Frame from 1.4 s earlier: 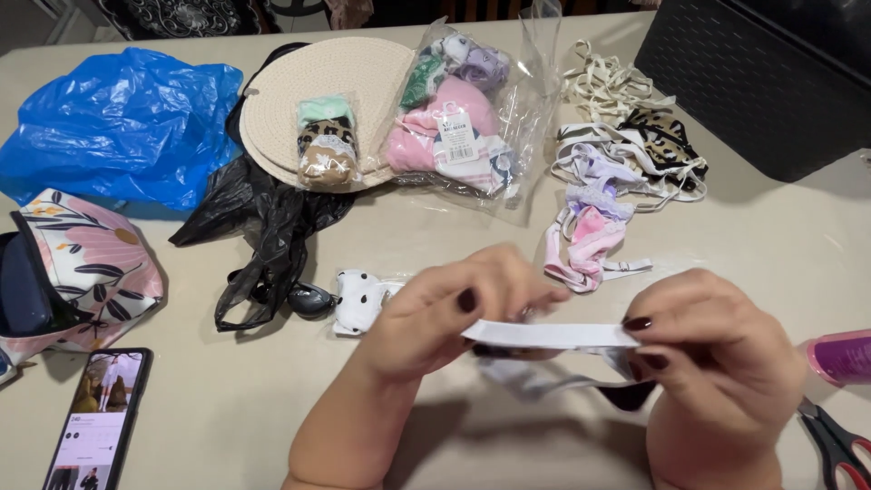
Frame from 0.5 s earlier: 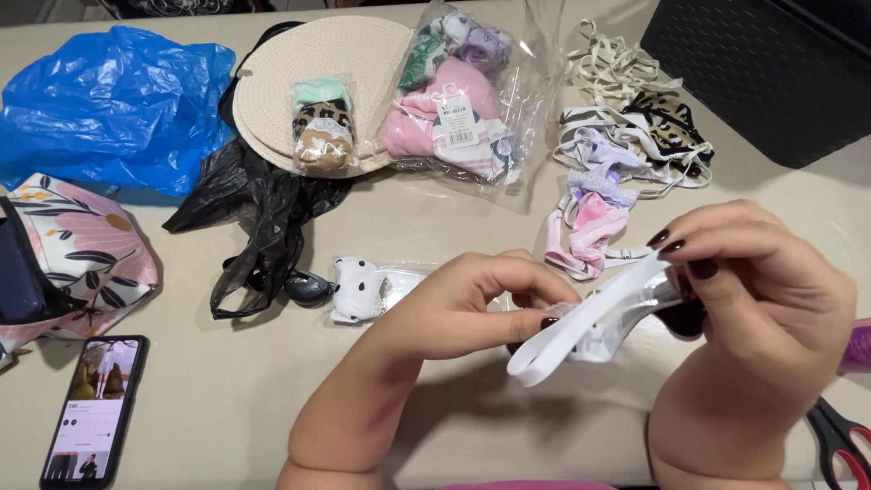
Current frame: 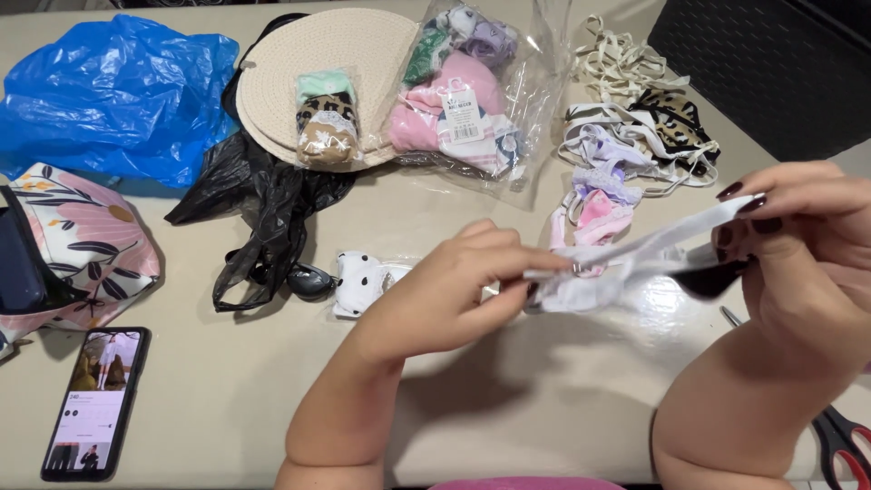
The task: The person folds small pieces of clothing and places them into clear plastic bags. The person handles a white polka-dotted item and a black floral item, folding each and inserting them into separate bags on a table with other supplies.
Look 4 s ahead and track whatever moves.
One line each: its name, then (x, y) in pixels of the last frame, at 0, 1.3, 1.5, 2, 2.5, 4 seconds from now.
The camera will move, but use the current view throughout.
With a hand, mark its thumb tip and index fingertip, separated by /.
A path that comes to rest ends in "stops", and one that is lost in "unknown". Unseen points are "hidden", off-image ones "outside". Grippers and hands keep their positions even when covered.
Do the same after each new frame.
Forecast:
black floral underwear with white trim: (637, 265) (651, 260) (660, 261) (663, 267) (636, 294) (522, 350)
left hand: (523, 286)/(565, 271) (539, 277)/(552, 258) (543, 272)/(563, 245) (567, 300)/(580, 288) (559, 288)/(566, 277) (557, 323)/(558, 311)
right hand: (761, 206)/(770, 216) (772, 199)/(787, 198) (803, 187)/(809, 189) (806, 204)/(814, 202) (752, 213)/(765, 209) (592, 363)/(559, 313)

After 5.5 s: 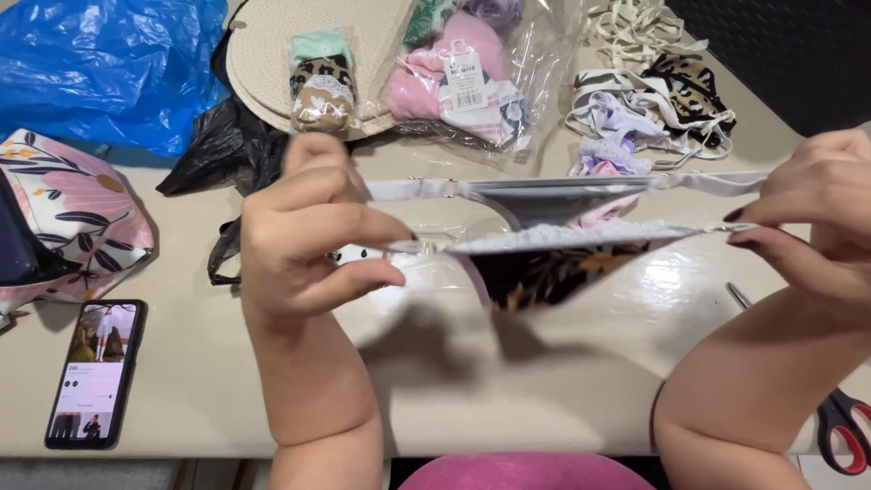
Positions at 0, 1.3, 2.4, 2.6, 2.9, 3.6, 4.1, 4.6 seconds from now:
black floral underwear with white trim: (561, 261) (591, 198) (639, 258) (624, 282) (624, 271) (576, 315) (550, 342) (571, 264)
left hand: (397, 276)/(398, 240) (424, 164)/(420, 181) (570, 269)/(584, 234) (580, 269)/(586, 238) (571, 254)/(552, 249) (548, 266)/(550, 265) (543, 277)/(554, 278) (545, 267)/(545, 229)
right hand: (734, 234)/(739, 223) (759, 143)/(762, 120) (757, 230)/(763, 229) (764, 228)/(759, 220) (769, 228)/(774, 220) (653, 337)/(611, 305) (607, 318)/(583, 314) (651, 231)/(644, 226)

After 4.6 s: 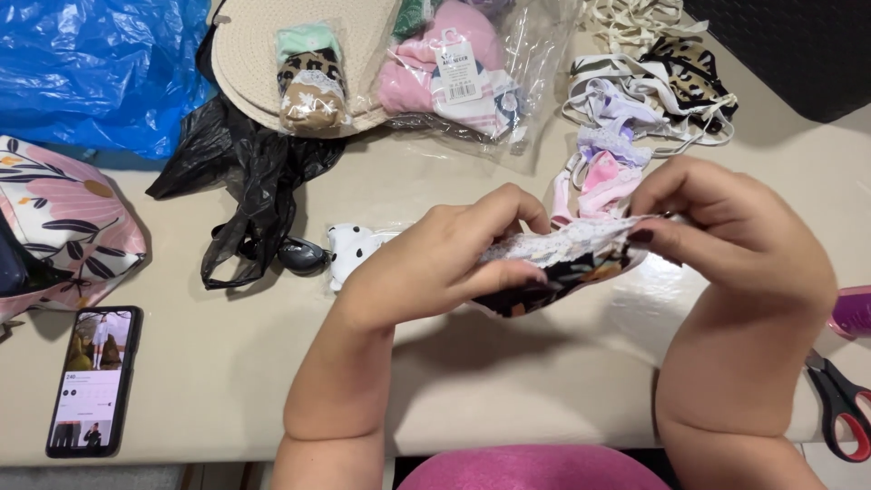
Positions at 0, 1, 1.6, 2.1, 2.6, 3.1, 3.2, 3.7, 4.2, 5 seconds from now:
black floral underwear with white trim: (561, 267) (539, 291) (563, 268) (549, 279) (550, 290) (561, 275) (557, 283) (561, 285) (566, 256) (584, 252)
left hand: (533, 272)/(532, 232) (495, 287)/(514, 286) (558, 268)/(522, 257) (545, 267)/(558, 237) (550, 286)/(573, 223) (546, 272)/(575, 221) (548, 275)/(576, 227) (545, 274)/(577, 218) (576, 277)/(587, 194) (572, 235)/(573, 192)
right hand: (642, 230)/(635, 225) (625, 270)/(600, 269) (581, 290)/(594, 256) (568, 290)/(600, 262) (555, 306)/(597, 284) (590, 273)/(600, 264) (589, 272)/(597, 264) (568, 291)/(611, 274) (579, 250)/(622, 217) (600, 226)/(618, 192)

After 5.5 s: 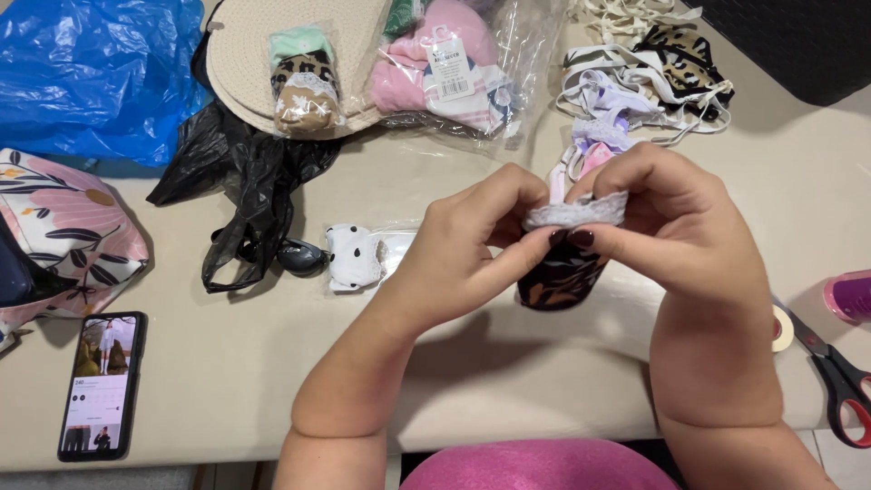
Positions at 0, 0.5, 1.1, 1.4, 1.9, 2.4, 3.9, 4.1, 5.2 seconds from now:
black floral underwear with white trim: (565, 256) (573, 257) (607, 191) (627, 185) (556, 219) (522, 222) (543, 243) (547, 244) (514, 153)
left hand: (546, 233)/(540, 216) (537, 233)/(529, 209) (572, 250)/(561, 154) (545, 229)/(547, 179) (526, 170)/(497, 176) (495, 157)/(503, 119) (543, 208)/(528, 172) (538, 199)/(528, 159) (526, 156)/(503, 123)
right hand: (588, 232)/(607, 203) (585, 231)/(615, 215) (624, 169)/(656, 124) (659, 154)/(692, 118) (587, 234)/(604, 199) (557, 262)/(550, 236) (559, 226)/(569, 202) (558, 219)/(555, 182) (535, 143)/(551, 146)

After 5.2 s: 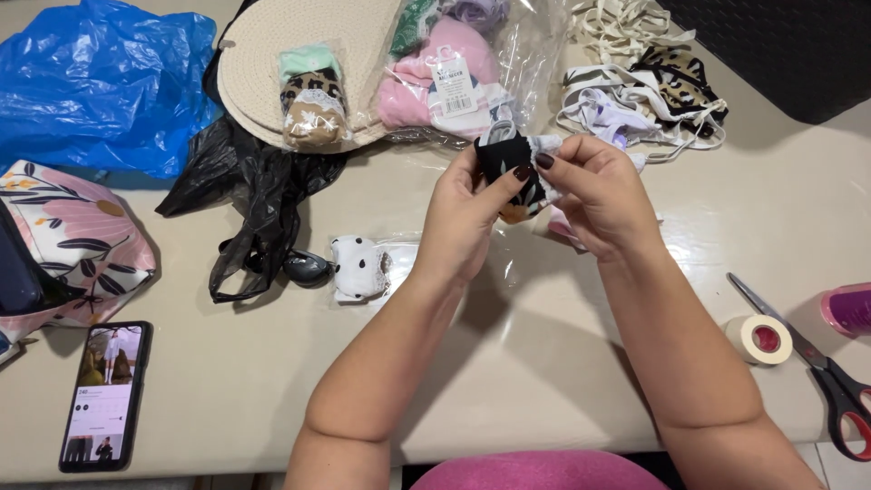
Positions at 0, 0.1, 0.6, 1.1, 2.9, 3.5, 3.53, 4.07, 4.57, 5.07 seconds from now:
black floral underwear with white trim: (514, 170) (516, 175) (528, 174) (574, 174) (670, 194) (713, 209) (717, 214) (795, 273) (763, 268) (699, 260)
pink spray bottle: (849, 308) (849, 308) (849, 308) (849, 308) (849, 308) outside outside (785, 383) outside outside
left hand: (527, 173)/(503, 141) (532, 171)/(515, 146) (533, 169)/(522, 148) (594, 221)/(551, 164) (654, 231)/(640, 208) (696, 252)/(683, 209) (698, 255)/(687, 212) (758, 306)/(751, 263) (734, 296)/(724, 255) (683, 294)/(658, 259)
right hand: (534, 161)/(550, 164) (531, 158)/(544, 162) (537, 144)/(544, 143) (609, 154)/(615, 174) outside outside outside (806, 398)/(823, 356) outside (826, 341)/(814, 299)

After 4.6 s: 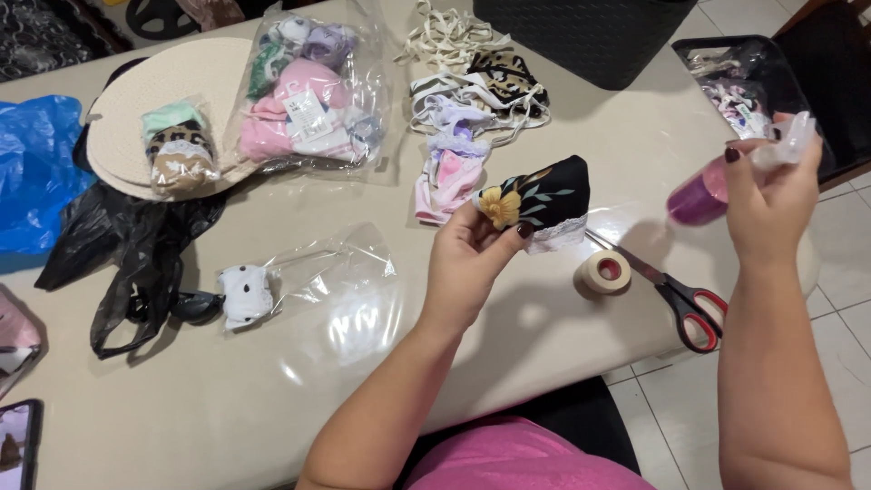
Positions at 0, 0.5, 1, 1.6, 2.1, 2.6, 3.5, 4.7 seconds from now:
black floral underwear with white trim: (539, 201) (498, 208) (491, 235) (497, 229) (510, 261) (501, 304) (490, 455) (444, 452)
pink spray bottle: (728, 180) (683, 208) (683, 208) (683, 208) (683, 208) (683, 208) hidden hidden
clear plastic bag with white polka-dot garment: (308, 279) (308, 279) (308, 279) (308, 279) (308, 279) (327, 294) (344, 345) (342, 371)
left hand: (523, 229)/(514, 199) (491, 239)/(472, 216) (490, 266)/(467, 249) (486, 288)/(471, 273) (412, 290)/(403, 266) (410, 312)/(416, 316) (404, 419)/(410, 426) (391, 454)/(398, 440)
right hand: (733, 155)/(770, 123) (621, 252)/(605, 221) (513, 254)/(512, 242) (510, 237)/(507, 223) (525, 267)/(523, 252) (521, 305)/(513, 292) (496, 439)/(483, 433) (448, 435)/(437, 432)

